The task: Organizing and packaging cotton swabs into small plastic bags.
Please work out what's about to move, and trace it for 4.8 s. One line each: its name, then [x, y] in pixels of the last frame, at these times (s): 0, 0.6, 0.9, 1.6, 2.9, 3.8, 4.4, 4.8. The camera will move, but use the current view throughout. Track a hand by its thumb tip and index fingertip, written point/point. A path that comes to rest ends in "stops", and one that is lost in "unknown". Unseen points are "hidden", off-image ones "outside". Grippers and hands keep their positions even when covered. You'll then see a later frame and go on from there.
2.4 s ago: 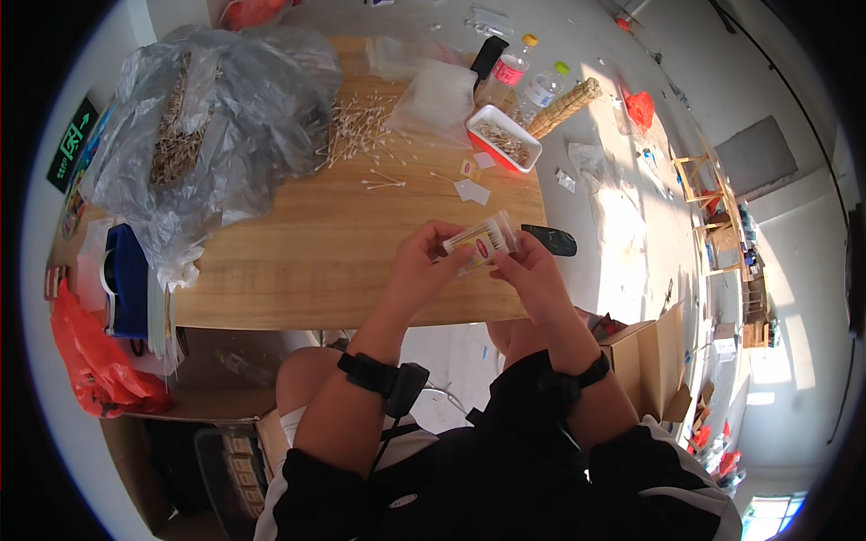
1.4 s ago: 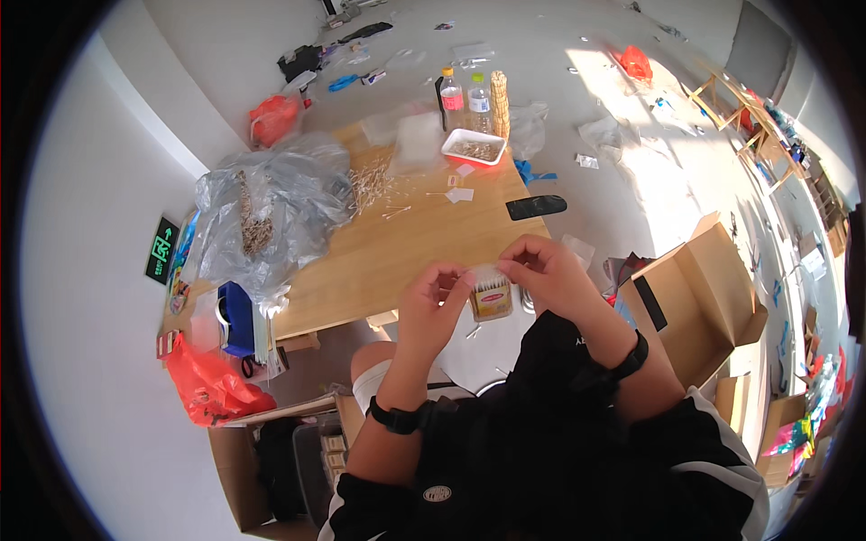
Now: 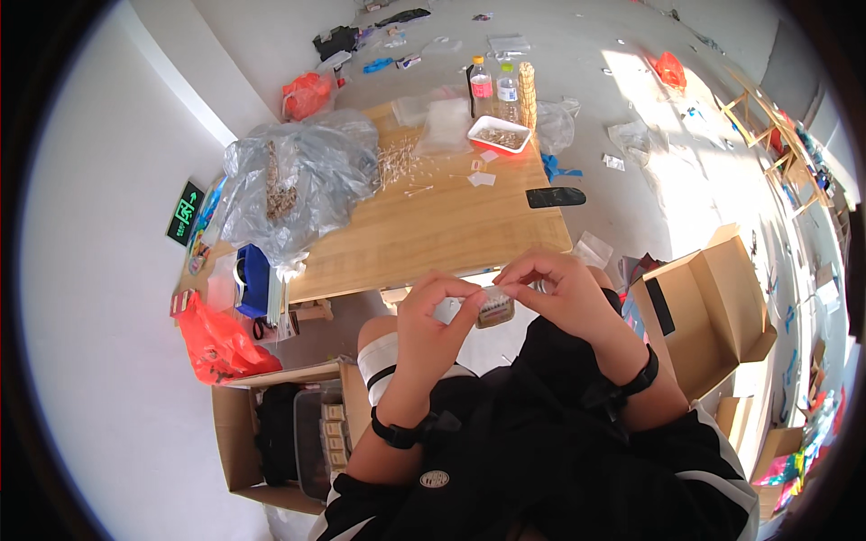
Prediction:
small bag of cotton swabs with yellow label: [492, 307] [480, 295] [483, 301] [472, 297] [263, 396] [340, 448] [359, 453] [357, 434]
left hand: [480, 300]/[476, 293] [447, 280]/[455, 285] [441, 280]/[446, 300] [430, 280]/[438, 299] [236, 404]/[246, 397] [339, 457]/[331, 450] [364, 454]/[354, 451] [362, 437]/[354, 430]
right hand: [510, 291]/[508, 287] [494, 309]/[488, 296] [498, 301]/[492, 293] [502, 291]/[484, 289] [580, 233]/[565, 245] [579, 223]/[569, 234] [568, 225]/[560, 237] [569, 233]/[562, 245]

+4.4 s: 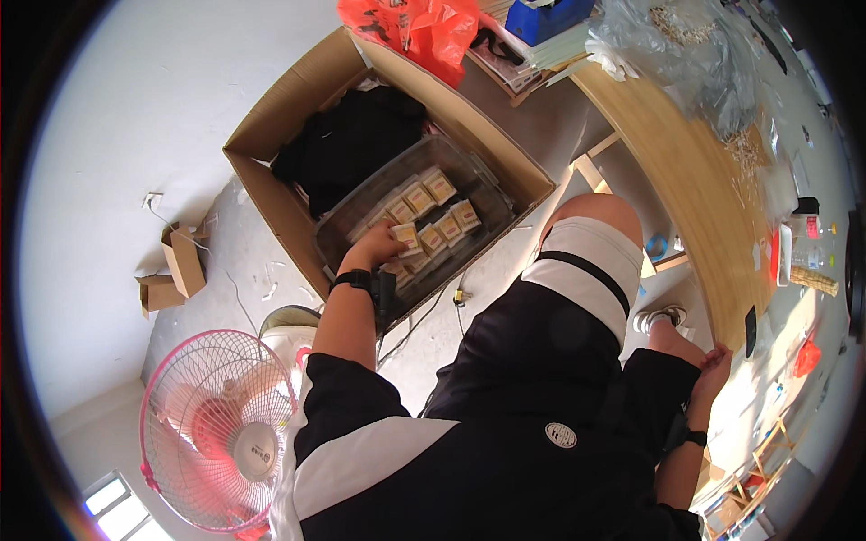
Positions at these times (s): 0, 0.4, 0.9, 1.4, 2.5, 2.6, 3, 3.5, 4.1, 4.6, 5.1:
small bag of cotton swabs with yellow label: [403, 239] [424, 223] [396, 208] [413, 195] [440, 188] [439, 187] [434, 182] stops
left hand: [408, 246]/[397, 228] [425, 230]/[422, 213] [392, 210]/[387, 206] [415, 203]/[415, 198] [438, 209]/[451, 210] [435, 211]/[446, 212] [429, 208]/[442, 205] [425, 216]/[442, 200] [425, 212]/[436, 203] [428, 221]/[445, 206] [426, 236]/[450, 224]
right hand: [730, 351]/[718, 344] [725, 354]/[712, 348] [722, 352]/[709, 346] [720, 354]/[707, 349] [718, 352]/[703, 348] stops

